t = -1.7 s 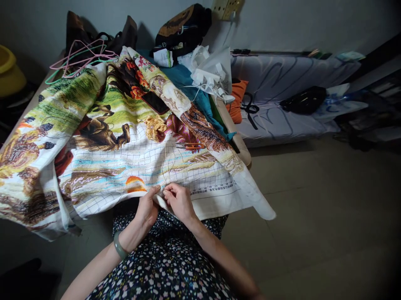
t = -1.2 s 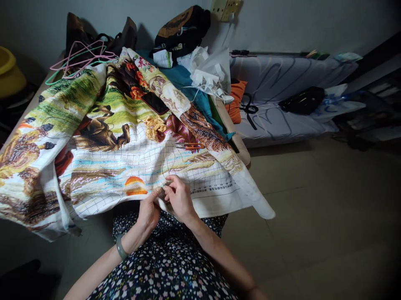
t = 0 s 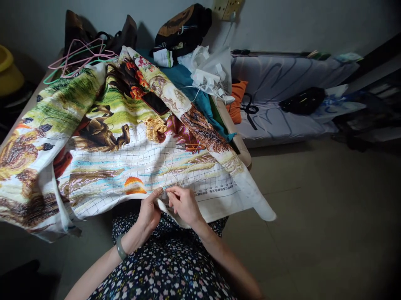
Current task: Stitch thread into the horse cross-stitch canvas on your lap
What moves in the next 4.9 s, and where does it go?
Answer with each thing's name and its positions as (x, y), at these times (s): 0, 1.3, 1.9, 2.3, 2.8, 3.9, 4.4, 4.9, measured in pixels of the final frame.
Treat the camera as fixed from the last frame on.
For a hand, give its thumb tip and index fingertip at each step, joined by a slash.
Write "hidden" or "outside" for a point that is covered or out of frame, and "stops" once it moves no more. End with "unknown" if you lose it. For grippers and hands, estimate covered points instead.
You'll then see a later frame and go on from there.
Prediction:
needle with pale yellow thread: (166, 192) (164, 192) (164, 188) (179, 173) (206, 182) (165, 192) (164, 191) (175, 175)
left hand: (162, 188)/(160, 189) (162, 187)/(159, 189) (162, 188)/(160, 183) (161, 187)/(156, 179) (162, 187)/(156, 180) (161, 187)/(159, 186) (162, 188)/(159, 186) unknown
right hand: (169, 193)/(164, 194) (166, 192)/(165, 196) (167, 187)/(167, 185) (183, 172)/(180, 175) (217, 174)/(218, 176) (167, 191)/(166, 196) (165, 189)/(167, 192) (182, 173)/(181, 177)

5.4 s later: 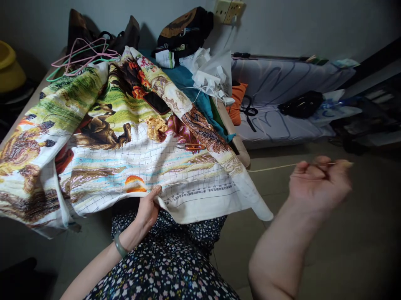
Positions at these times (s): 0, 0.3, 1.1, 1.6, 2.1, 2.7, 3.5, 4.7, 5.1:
needle with pale yellow thread: (348, 163) (207, 177) (167, 188) (166, 189) (165, 190) (164, 182) (188, 179) (167, 188) (166, 188)
left hand: (161, 185)/(155, 177) (162, 185)/(156, 177) (162, 186)/(160, 181) (162, 185)/(160, 185) (162, 186)/(160, 188) (164, 188)/(161, 182) (164, 186)/(162, 183) stops
right hand: (346, 159)/(335, 170) (215, 173)/(215, 176) (171, 189)/(165, 189) (167, 191)/(166, 194) (166, 189)/(166, 193) (166, 185)/(162, 182) (190, 178)/(189, 179) (168, 189)/(165, 190) (168, 189)/(167, 192)

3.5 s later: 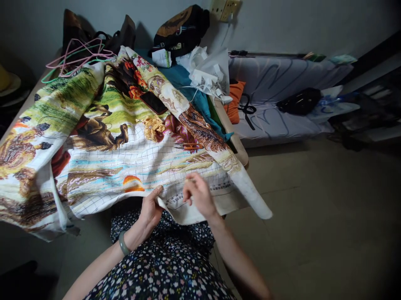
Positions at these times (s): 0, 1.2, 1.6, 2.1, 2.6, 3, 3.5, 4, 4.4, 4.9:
needle with pale yellow thread: (185, 179) (165, 188) (165, 189) (163, 190) (162, 183) (357, 152) (167, 187) (166, 188) stops
right hand: (188, 178)/(187, 179) (166, 189)/(164, 191) (166, 189)/(165, 193) (165, 189)/(164, 192) (164, 182)/(162, 184) (327, 147)/(322, 167) (171, 189)/(165, 189) (171, 188)/(163, 190) (168, 190)/(163, 190) (167, 190)/(165, 193)

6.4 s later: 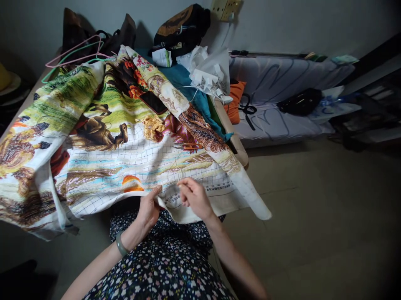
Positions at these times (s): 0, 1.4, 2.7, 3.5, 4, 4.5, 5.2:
needle with pale yellow thread: (177, 184) (163, 189) (231, 176) (166, 188) stops
left hand: (161, 185)/(155, 178) (162, 184)/(158, 185) (163, 188)/(156, 177) (162, 187)/(160, 186) (163, 186)/(161, 186) (163, 183)/(160, 185) (161, 185)/(160, 183)
right hand: (182, 183)/(180, 184) (166, 189)/(164, 193) (231, 164)/(231, 172) (169, 189)/(164, 191) (168, 189)/(164, 190) (166, 190)/(165, 194) (166, 186)/(166, 187)

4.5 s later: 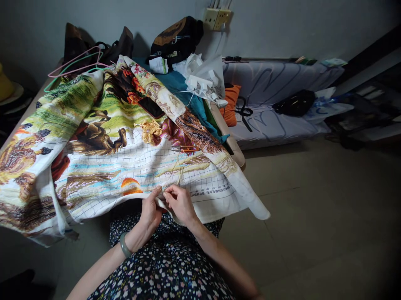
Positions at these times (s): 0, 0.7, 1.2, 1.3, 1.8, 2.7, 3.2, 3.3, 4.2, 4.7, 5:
needle with pale yellow thread: (164, 192) (163, 189) (244, 155) (366, 167) (166, 190) (165, 190) (164, 192) (164, 192) (183, 170) (185, 181) (166, 190)
left hand: (162, 186)/(160, 188) (161, 188)/(159, 186) (161, 188)/(155, 181) (161, 187)/(155, 180) (162, 187)/(159, 182) (162, 187)/(159, 187) (162, 186)/(160, 188) (162, 187)/(159, 187) (161, 188)/(154, 180) (162, 188)/(155, 180) (162, 188)/(157, 181)
right hand: (165, 193)/(165, 196) (165, 189)/(166, 189) (243, 160)/(241, 165) (317, 158)/(318, 169) (170, 192)/(165, 192) (167, 191)/(165, 194) (166, 192)/(165, 194) (166, 192)/(165, 193) (191, 169)/(189, 172) (187, 182)/(186, 182) (169, 191)/(164, 192)

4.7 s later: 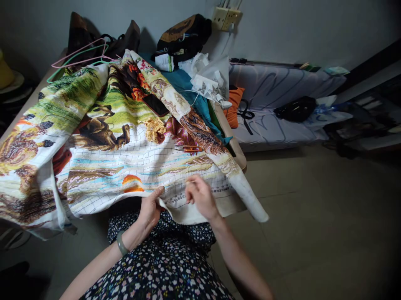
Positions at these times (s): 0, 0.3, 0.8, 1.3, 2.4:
needle with pale yellow thread: (187, 181) (167, 188) stops
left hand: (163, 186)/(156, 178) (163, 186)/(158, 179) (163, 187)/(158, 179) (164, 186)/(161, 185) (163, 187)/(160, 183)
right hand: (189, 182)/(188, 182) (170, 190)/(165, 190) stops

